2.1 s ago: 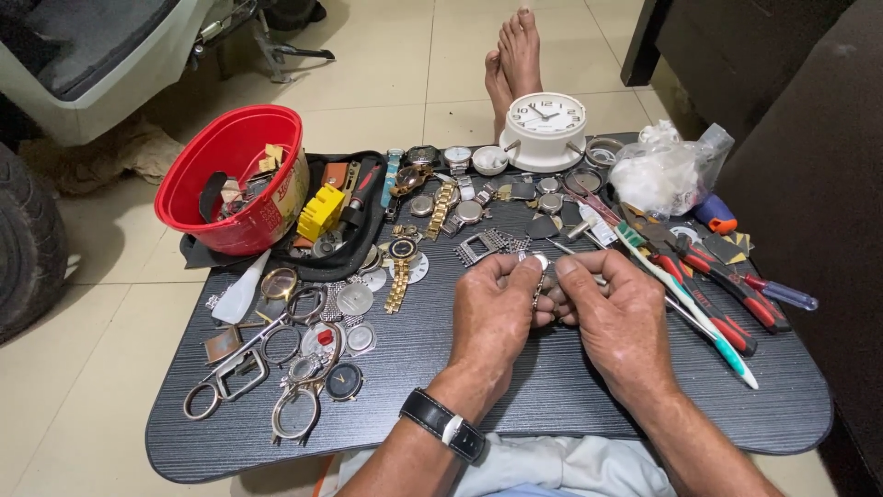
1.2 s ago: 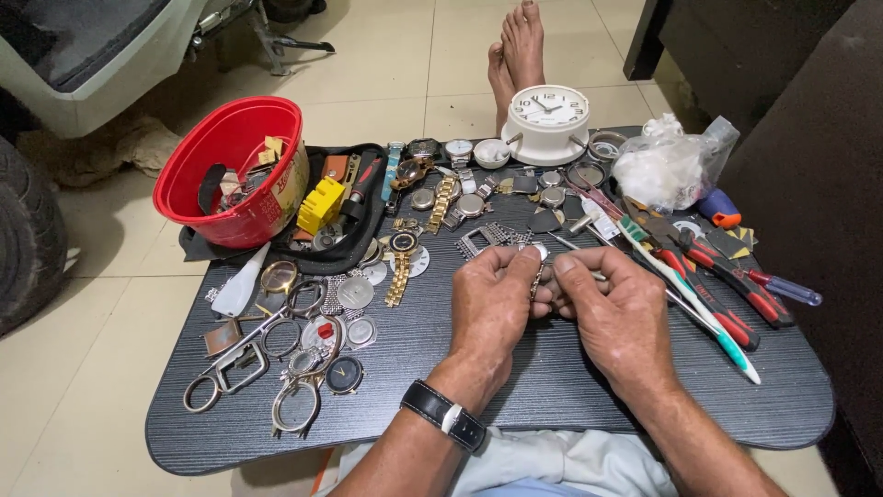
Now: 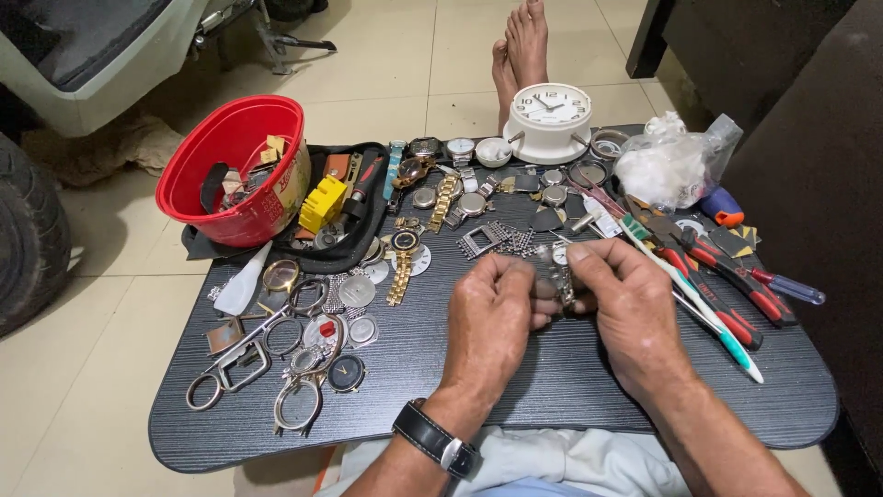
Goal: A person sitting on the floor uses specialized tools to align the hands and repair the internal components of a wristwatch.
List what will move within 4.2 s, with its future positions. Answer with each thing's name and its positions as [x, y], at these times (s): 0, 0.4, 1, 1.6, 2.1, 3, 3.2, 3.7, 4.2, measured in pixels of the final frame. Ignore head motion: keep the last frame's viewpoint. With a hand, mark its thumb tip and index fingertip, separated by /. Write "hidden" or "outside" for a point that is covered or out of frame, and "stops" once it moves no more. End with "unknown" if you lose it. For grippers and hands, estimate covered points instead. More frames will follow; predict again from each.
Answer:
small silver metal wristwatch: [561, 269] [558, 272] [539, 265] [550, 273] [547, 272] stops
left hand: [523, 271]/[539, 280] [545, 270]/[558, 248] [541, 252]/[534, 254] [547, 273]/[552, 278] [539, 270]/[546, 275] [533, 265]/[543, 271] [527, 265]/[539, 269] [526, 264]/[540, 269] [533, 267]/[543, 271]
right hand: [573, 249]/[564, 256] [568, 255]/[558, 261] [552, 279]/[565, 241] [593, 245]/[584, 232] [571, 267]/[569, 252] [557, 275]/[556, 264] [575, 260]/[570, 254] [550, 267]/[546, 269] [558, 262]/[554, 271]

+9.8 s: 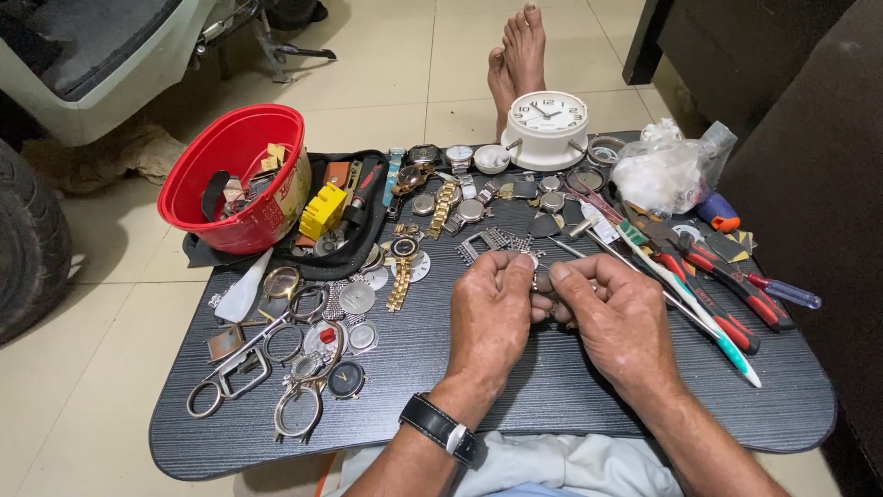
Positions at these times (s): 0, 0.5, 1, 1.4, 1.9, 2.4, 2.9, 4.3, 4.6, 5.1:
left hand: [520, 262]/[530, 265] [521, 262]/[530, 267] [539, 273]/[540, 265] [538, 277]/[543, 267] [534, 277]/[541, 266] [531, 263]/[537, 265] [526, 263]/[531, 266] stops

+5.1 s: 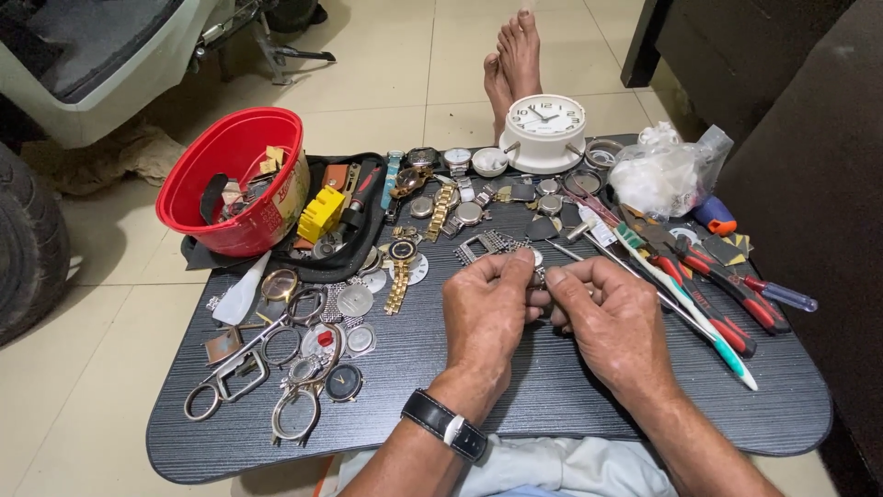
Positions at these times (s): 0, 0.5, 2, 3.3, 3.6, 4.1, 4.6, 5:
small silver metal wristwatch: [538, 268] [536, 268] [545, 269] [535, 280] [533, 287] [534, 288] [534, 283] [537, 273]
left hand: [524, 259]/[532, 270] [520, 259]/[529, 270] [540, 277]/[543, 276] [545, 291]/[547, 279] [550, 287]/[544, 283] [546, 289]/[543, 285] [538, 291]/[543, 283] [526, 278]/[537, 272]
right hand: [549, 274]/[544, 282] [547, 274]/[545, 284] [559, 267]/[558, 277] [565, 284]/[564, 278] [560, 288]/[556, 283] [559, 289]/[557, 287] [555, 289]/[553, 286] [564, 282]/[562, 278]

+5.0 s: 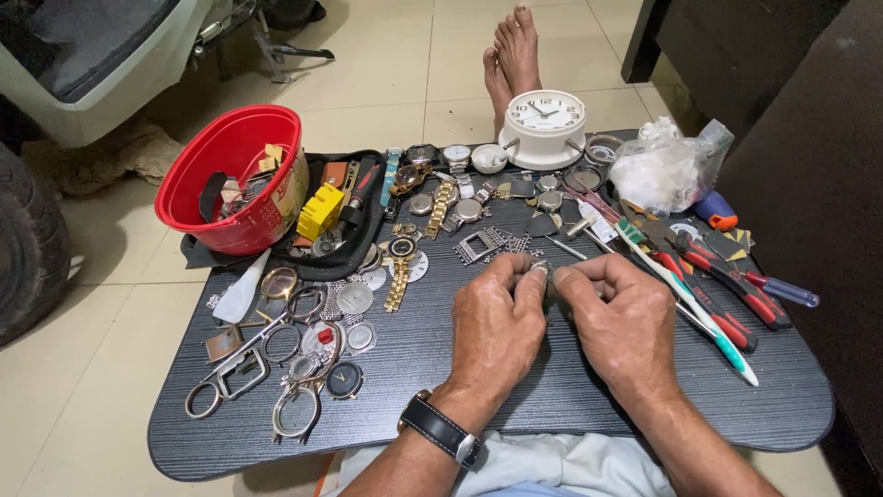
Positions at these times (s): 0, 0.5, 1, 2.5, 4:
left hand: [527, 276]/[538, 270] [515, 269]/[526, 253] [514, 262]/[530, 266] [532, 280]/[548, 279] [530, 280]/[552, 277]
right hand: [566, 279]/[563, 275] [570, 271]/[568, 258] [586, 261]/[584, 246] [568, 263]/[566, 276] [568, 262]/[562, 277]

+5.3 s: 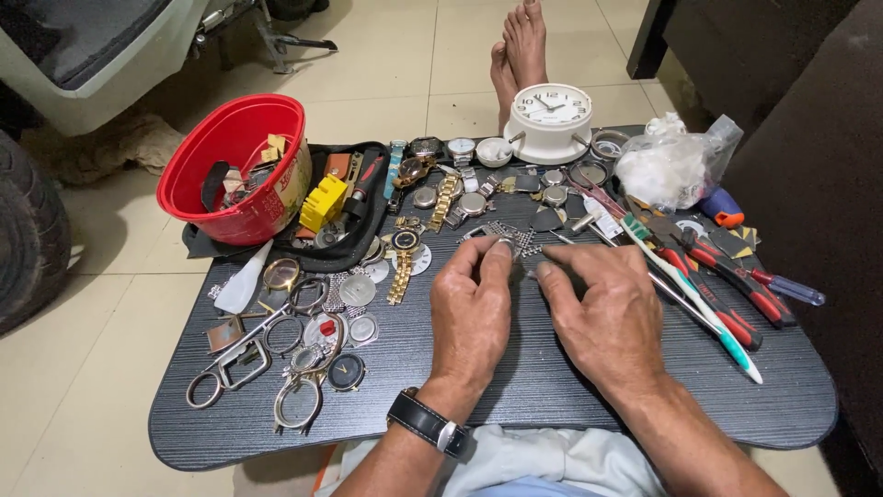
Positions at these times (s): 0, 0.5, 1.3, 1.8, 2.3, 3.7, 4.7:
small silver metal wristwatch: [512, 262] [521, 269] [526, 274] [538, 274] stops
small white glue tube: [602, 218] [596, 206] [558, 260] [589, 254] [583, 254] [573, 259] [585, 256]
left hand: [497, 252]/[513, 251] [519, 255]/[519, 245] [520, 252]/[529, 267] [528, 266]/[536, 255] [530, 267]/[536, 262] [527, 280]/[537, 262] [522, 275]/[535, 263]
right hand: [548, 267]/[544, 253] [616, 212]/[622, 211] [554, 273]/[568, 246] [571, 243]/[573, 249] [564, 245]/[566, 254] [555, 257]/[563, 262] [568, 247]/[577, 257]

